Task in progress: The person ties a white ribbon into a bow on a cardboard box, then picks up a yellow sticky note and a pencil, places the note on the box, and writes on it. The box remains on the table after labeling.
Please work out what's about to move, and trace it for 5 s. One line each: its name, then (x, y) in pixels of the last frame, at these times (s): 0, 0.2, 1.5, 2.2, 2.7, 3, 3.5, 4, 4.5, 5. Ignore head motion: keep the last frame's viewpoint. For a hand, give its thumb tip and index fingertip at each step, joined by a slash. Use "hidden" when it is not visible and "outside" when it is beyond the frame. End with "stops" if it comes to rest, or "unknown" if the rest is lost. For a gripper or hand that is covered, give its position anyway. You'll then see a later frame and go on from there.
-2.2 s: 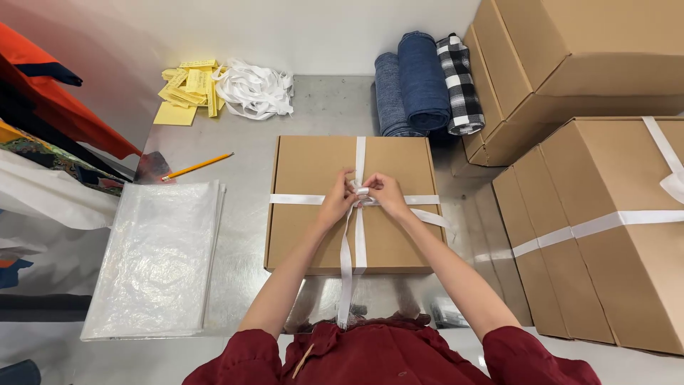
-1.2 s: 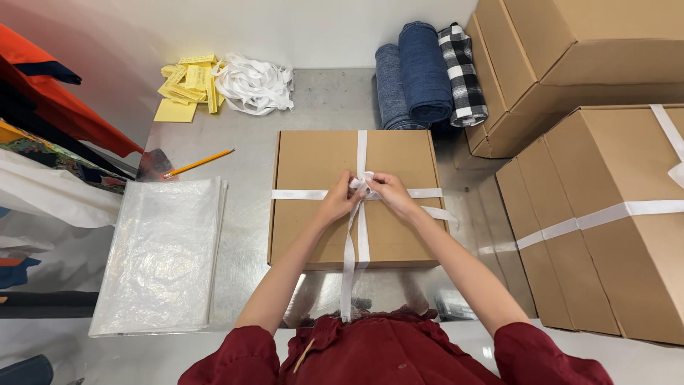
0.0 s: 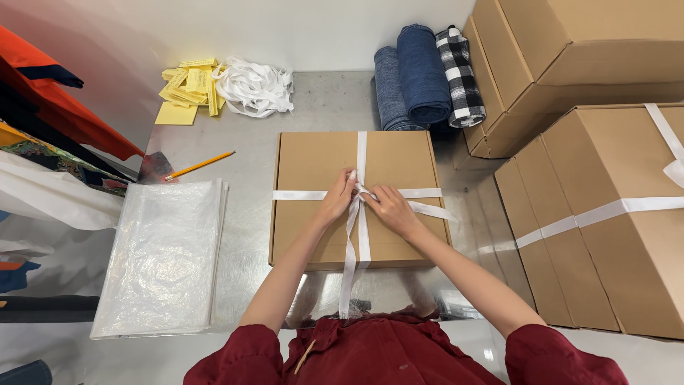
left hand: (354, 174)/(357, 173) (359, 181)/(358, 175) (330, 191)/(326, 189) (367, 189)/(352, 184) (355, 166)/(350, 172) (361, 181)/(358, 177) (340, 192)/(338, 181) (333, 184)/(334, 180) (348, 201)/(343, 188) (339, 199)/(323, 184)
right hand: (369, 198)/(365, 195) (367, 198)/(365, 196) (393, 193)/(395, 195) (363, 171)/(372, 165) (353, 158)/(354, 153) (354, 147)/(356, 145) (374, 190)/(377, 177) (388, 208)/(392, 211) (412, 201)/(408, 192) (374, 239)/(373, 225)

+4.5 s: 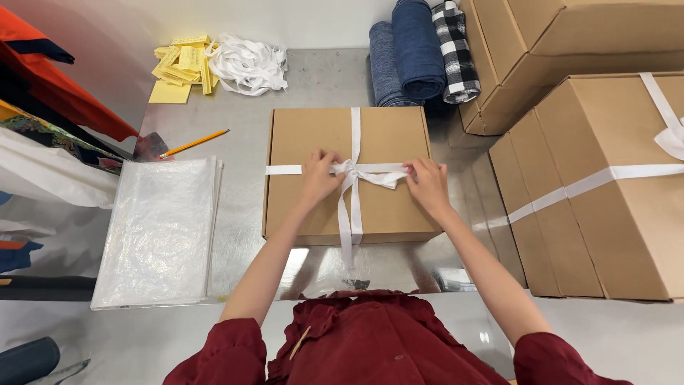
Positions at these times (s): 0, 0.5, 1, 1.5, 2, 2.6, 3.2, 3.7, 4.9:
left hand: (344, 177)/(339, 164) (335, 175)/(319, 159) (313, 165)/(304, 161) (286, 167)/(295, 176) (349, 186)/(342, 186) (332, 178)/(331, 182) (339, 163)/(339, 163) (347, 143)/(346, 151) (343, 152)/(340, 150)
right hand: (407, 176)/(404, 167) (369, 212)/(368, 199) (370, 180)/(368, 189) (364, 194)/(366, 189) (358, 191)/(367, 192) (374, 183)/(364, 191) (371, 173)/(370, 181) (367, 149)/(362, 149) (354, 153)/(359, 149)

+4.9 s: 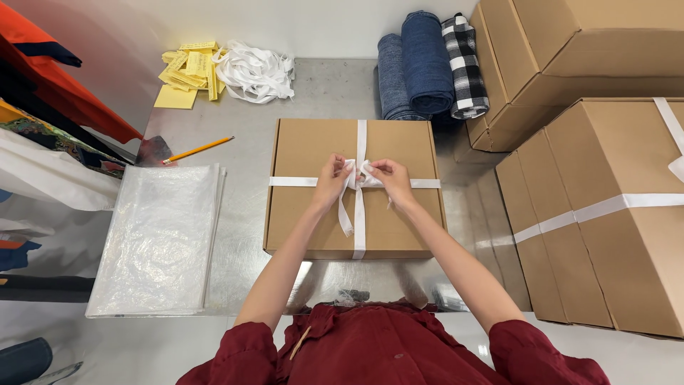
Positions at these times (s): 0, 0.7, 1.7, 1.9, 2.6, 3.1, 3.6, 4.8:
left hand: (353, 165)/(350, 163) (351, 168)/(345, 167) (352, 161)/(349, 162) (351, 166)/(350, 159) (360, 170)/(358, 163) (365, 176)/(356, 158) (366, 175)/(361, 170) (357, 179)/(363, 172)
right hand: (365, 167)/(369, 163) (369, 178)/(374, 164) (369, 170)/(378, 160) (369, 172)/(371, 162) (369, 166)/(375, 158) (369, 167)/(372, 159) (372, 158)/(365, 163) (374, 177)/(368, 177)

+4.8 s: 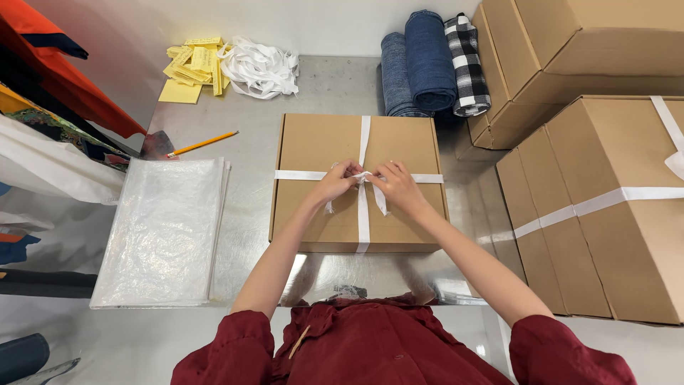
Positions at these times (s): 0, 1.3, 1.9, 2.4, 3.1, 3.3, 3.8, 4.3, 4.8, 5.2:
left hand: (358, 180)/(363, 172) (358, 174)/(352, 164) (355, 175)/(353, 168) (353, 154)/(357, 148) (349, 152)/(351, 143) (348, 149)/(350, 142) (355, 177)/(351, 183) (371, 180)/(363, 177) (352, 184)/(351, 181) (341, 183)/(342, 179)
right hand: (375, 177)/(369, 177) (370, 184)/(362, 184) (370, 184)/(363, 184) (375, 187)/(370, 188) (384, 198)/(382, 199) (383, 201)/(379, 196) (378, 197)/(392, 189) (377, 182)/(390, 173) (396, 173)/(399, 171) (396, 173)/(398, 173)

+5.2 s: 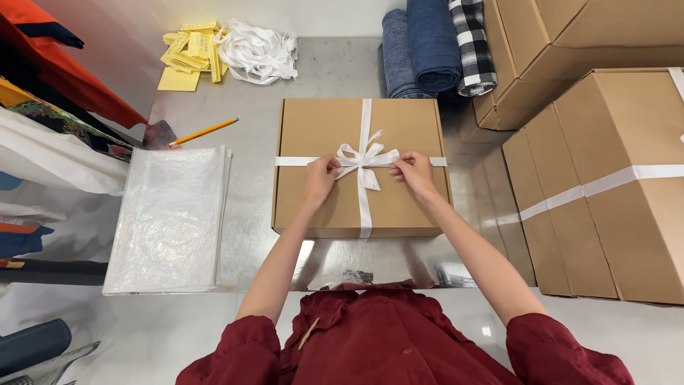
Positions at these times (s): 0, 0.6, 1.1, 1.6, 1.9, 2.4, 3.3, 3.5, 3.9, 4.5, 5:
left hand: (339, 172)/(339, 168) (329, 160)/(325, 158) (375, 175)/(352, 175) (352, 180)/(351, 181) (351, 183)/(347, 183) (348, 184)/(346, 184) (330, 173)/(327, 168) (339, 159)/(333, 153) (345, 152)/(342, 151) (332, 163)/(332, 168) (324, 161)/(324, 166)
right hand: (393, 160)/(396, 160) (396, 158)/(411, 144) (371, 155)/(371, 151) (374, 150)/(376, 148) (375, 149)/(377, 148) (379, 146)/(380, 147) (394, 181)/(398, 178) (397, 172)/(401, 169) (393, 176)/(398, 169) (397, 172)/(400, 165) (412, 178)/(412, 168)

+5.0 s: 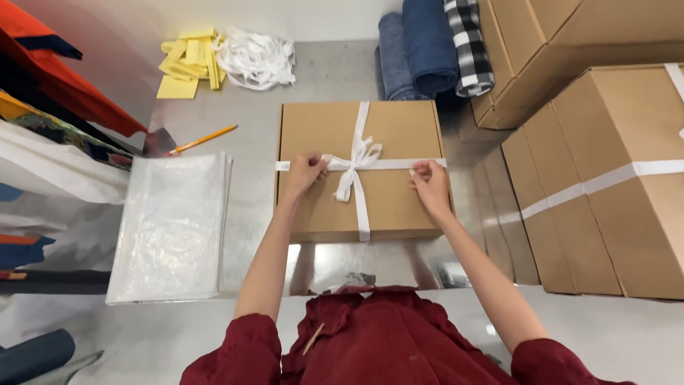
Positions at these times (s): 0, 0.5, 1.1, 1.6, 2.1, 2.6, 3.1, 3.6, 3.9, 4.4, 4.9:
brown cardboard box: (361, 168) (361, 168) (361, 168) (361, 168) (361, 168) (360, 167) (360, 167) (338, 144) (338, 150) (334, 148) (351, 170)
white ribbon: (354, 165) (352, 163) (361, 162) (370, 163) (364, 167) (360, 164) (362, 161) (349, 133) (345, 143) (340, 142) (355, 165)
left hand: (326, 161)/(326, 166) (330, 160)/(329, 163) (331, 159)/(333, 163) (370, 133)/(360, 131) (344, 112)/(337, 111) (300, 124)/(290, 148) (270, 154)/(282, 161) (262, 162)/(279, 166) (255, 182)/(274, 183) (247, 179)/(268, 177) (257, 158)/(278, 167)
right hand: (414, 175)/(414, 166) (380, 157)/(378, 149) (399, 162)/(400, 157) (390, 128)/(392, 128) (409, 129)/(411, 124) (425, 130)/(429, 147) (436, 150)/(428, 158) (425, 138)/(412, 146) (428, 140)/(415, 146) (422, 140)/(407, 146) (431, 149)/(419, 154)

